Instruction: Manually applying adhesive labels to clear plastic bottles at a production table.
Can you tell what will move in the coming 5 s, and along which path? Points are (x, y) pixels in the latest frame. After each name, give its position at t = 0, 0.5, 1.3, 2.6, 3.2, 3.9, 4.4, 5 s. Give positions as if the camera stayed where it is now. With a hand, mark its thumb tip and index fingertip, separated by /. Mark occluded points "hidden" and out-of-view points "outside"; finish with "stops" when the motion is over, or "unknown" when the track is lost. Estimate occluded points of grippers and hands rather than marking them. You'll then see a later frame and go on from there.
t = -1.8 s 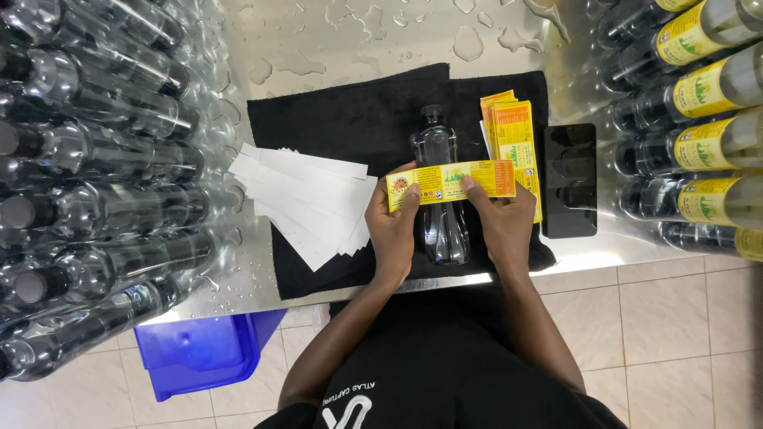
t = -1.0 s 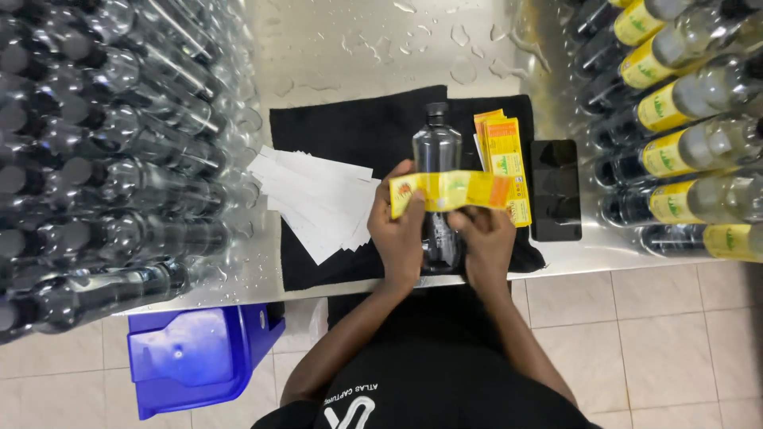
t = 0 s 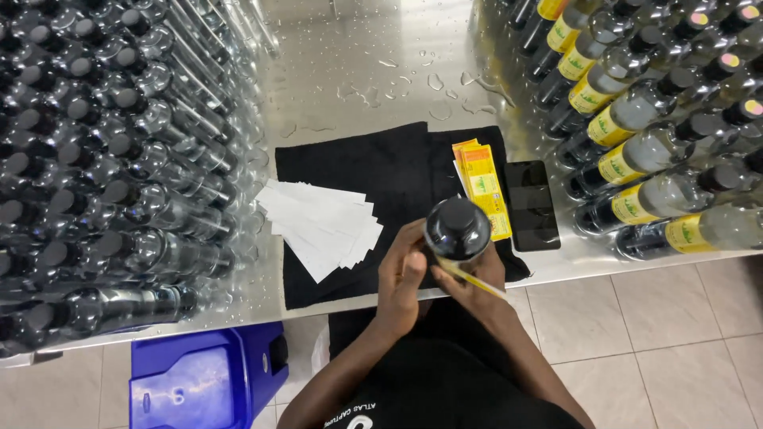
clear plastic bottle with black cap: (458, 238) (439, 270) (435, 261) (434, 243) (439, 241) (434, 242) (429, 234) (436, 243)
yellow adhesive label: (459, 272) (463, 307) (446, 270) (437, 252) (441, 245) (438, 249) stops
left hand: (423, 256)/(437, 227) (432, 299)/(421, 215) (448, 274)/(436, 209) (462, 264)/(442, 220) (473, 260)/(448, 212) (454, 250)/(445, 206) (415, 247)/(448, 216) (447, 249)/(451, 223)
right hand: (430, 273)/(466, 231) (428, 298)/(451, 259) (464, 311)/(433, 274) (441, 292)/(464, 257) (441, 288)/(479, 254) (434, 292)/(475, 256) (452, 257)/(457, 239) (454, 254)/(466, 241)

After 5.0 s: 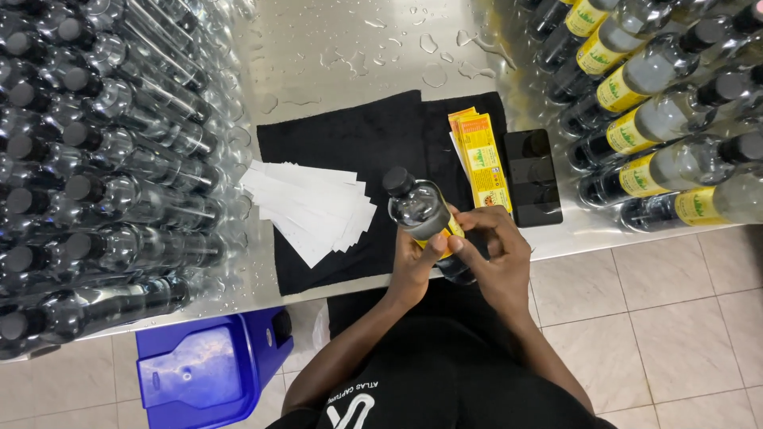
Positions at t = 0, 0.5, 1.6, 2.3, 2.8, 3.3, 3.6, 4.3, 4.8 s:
clear plastic bottle with black cap: (430, 226) (433, 228) (452, 228) (640, 248) (667, 221) stops
yellow adhesive label: (439, 235) (441, 239) (460, 237) (625, 245) (648, 221) stops
left hand: (443, 233)/(447, 203) (442, 232)/(440, 195) (478, 254)/(465, 205) (551, 294)/(553, 217) (500, 272)/(488, 213) (402, 224)/(397, 193) (248, 97)/(244, 78) outside outside
right hand: (450, 237)/(462, 223) (450, 243)/(459, 219) (449, 289)/(477, 219) (578, 250)/(629, 230) (607, 235)/(662, 240) (567, 240)/(628, 240) (486, 225)/(518, 212) (467, 236)/(490, 220) (586, 227)/(634, 235)

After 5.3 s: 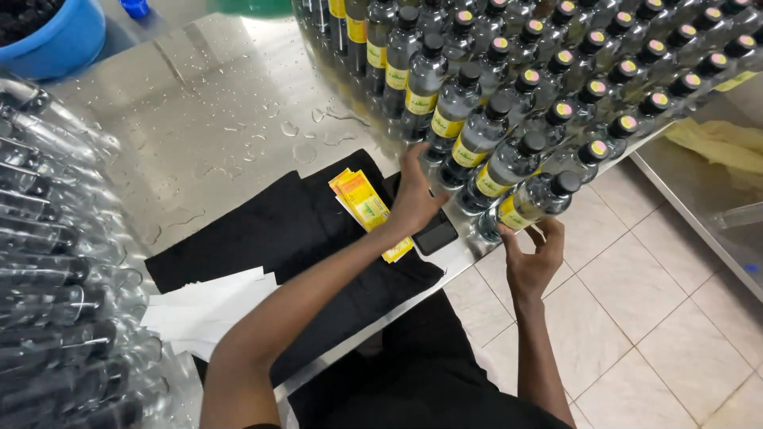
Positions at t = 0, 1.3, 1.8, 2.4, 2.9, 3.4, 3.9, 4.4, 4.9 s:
left hand: (449, 190)/(426, 137) (425, 131)/(384, 83) (417, 123)/(385, 75) (413, 122)/(384, 70) (418, 120)/(379, 66) (420, 118)/(378, 65) (408, 105)/(371, 60) (372, 69)/(343, 13) (352, 50)/(334, 15)
right hand: (497, 225)/(540, 210) (494, 223)/(529, 209) (495, 221)/(522, 215) (492, 220)/(520, 210) (493, 218)/(519, 212) (491, 215)/(515, 211) (490, 214)/(515, 208) (493, 217)/(526, 209) (492, 217)/(524, 207)

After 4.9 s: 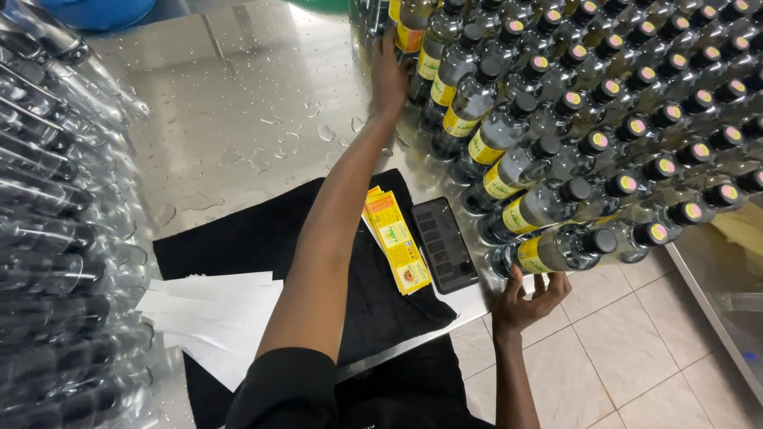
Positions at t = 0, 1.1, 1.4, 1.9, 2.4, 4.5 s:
clear plastic bottle with black cap: (551, 251) (551, 251) (550, 249) (553, 249) (558, 257) (531, 294)
yellow adhesive label: (533, 255) (532, 253) (532, 251) (534, 252) (543, 261) (527, 294)
left hand: (403, 62)/(393, 24) (403, 70)/(401, 28) (409, 65)/(399, 26) (421, 64)/(399, 25) (437, 141)/(428, 112) outside
right hand: (517, 267)/(553, 264) (516, 266)/(554, 263) (516, 265)/(553, 262) (515, 264)/(552, 261) (518, 270)/(562, 271) (516, 285)/(554, 291)

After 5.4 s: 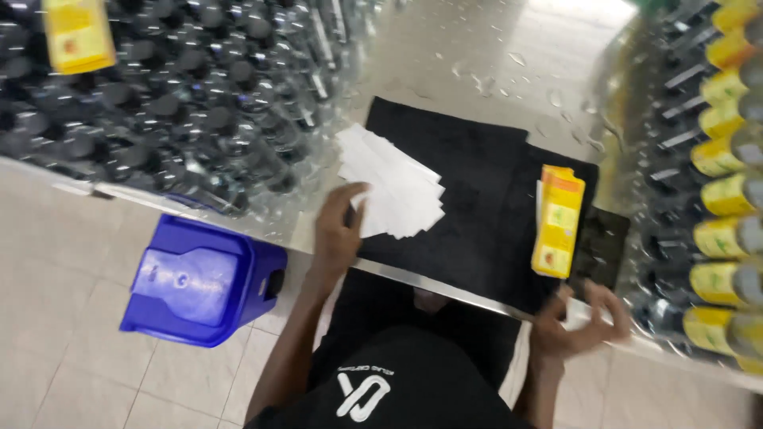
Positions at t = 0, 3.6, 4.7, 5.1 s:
clear plastic bottle with black cap: (719, 331) outside (744, 324) (746, 322)
yellow adhesive label: (708, 329) (735, 297) (719, 311) (718, 311)
left hand: (364, 201)/(368, 188) outside outside (662, 159)/(678, 132)
right hand: (572, 290)/(590, 286) (659, 303)/(743, 344) (648, 310)/(686, 342) (645, 304)/(695, 335)

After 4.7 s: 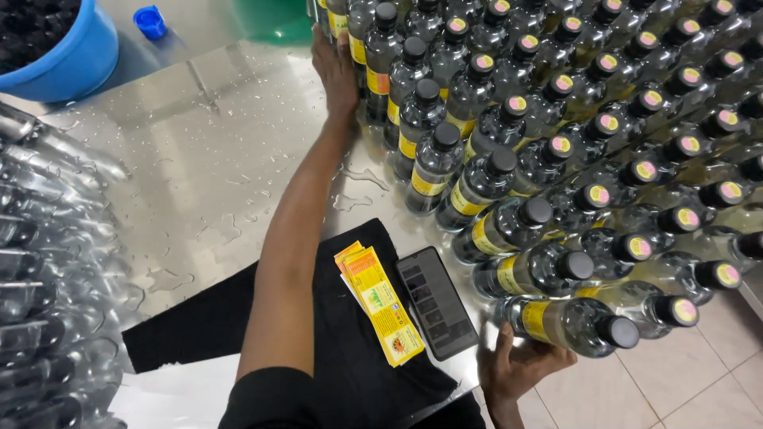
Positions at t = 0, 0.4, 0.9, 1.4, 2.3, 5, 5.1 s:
clear plastic bottle with black cap: (560, 324) (553, 312) (553, 310) (549, 304) (551, 310) hidden (573, 336)
left hand: (340, 41)/(317, 26) (416, 193)/(409, 164) (429, 202)/(408, 183) (464, 214)/(452, 186) (431, 211)/(421, 195) unknown

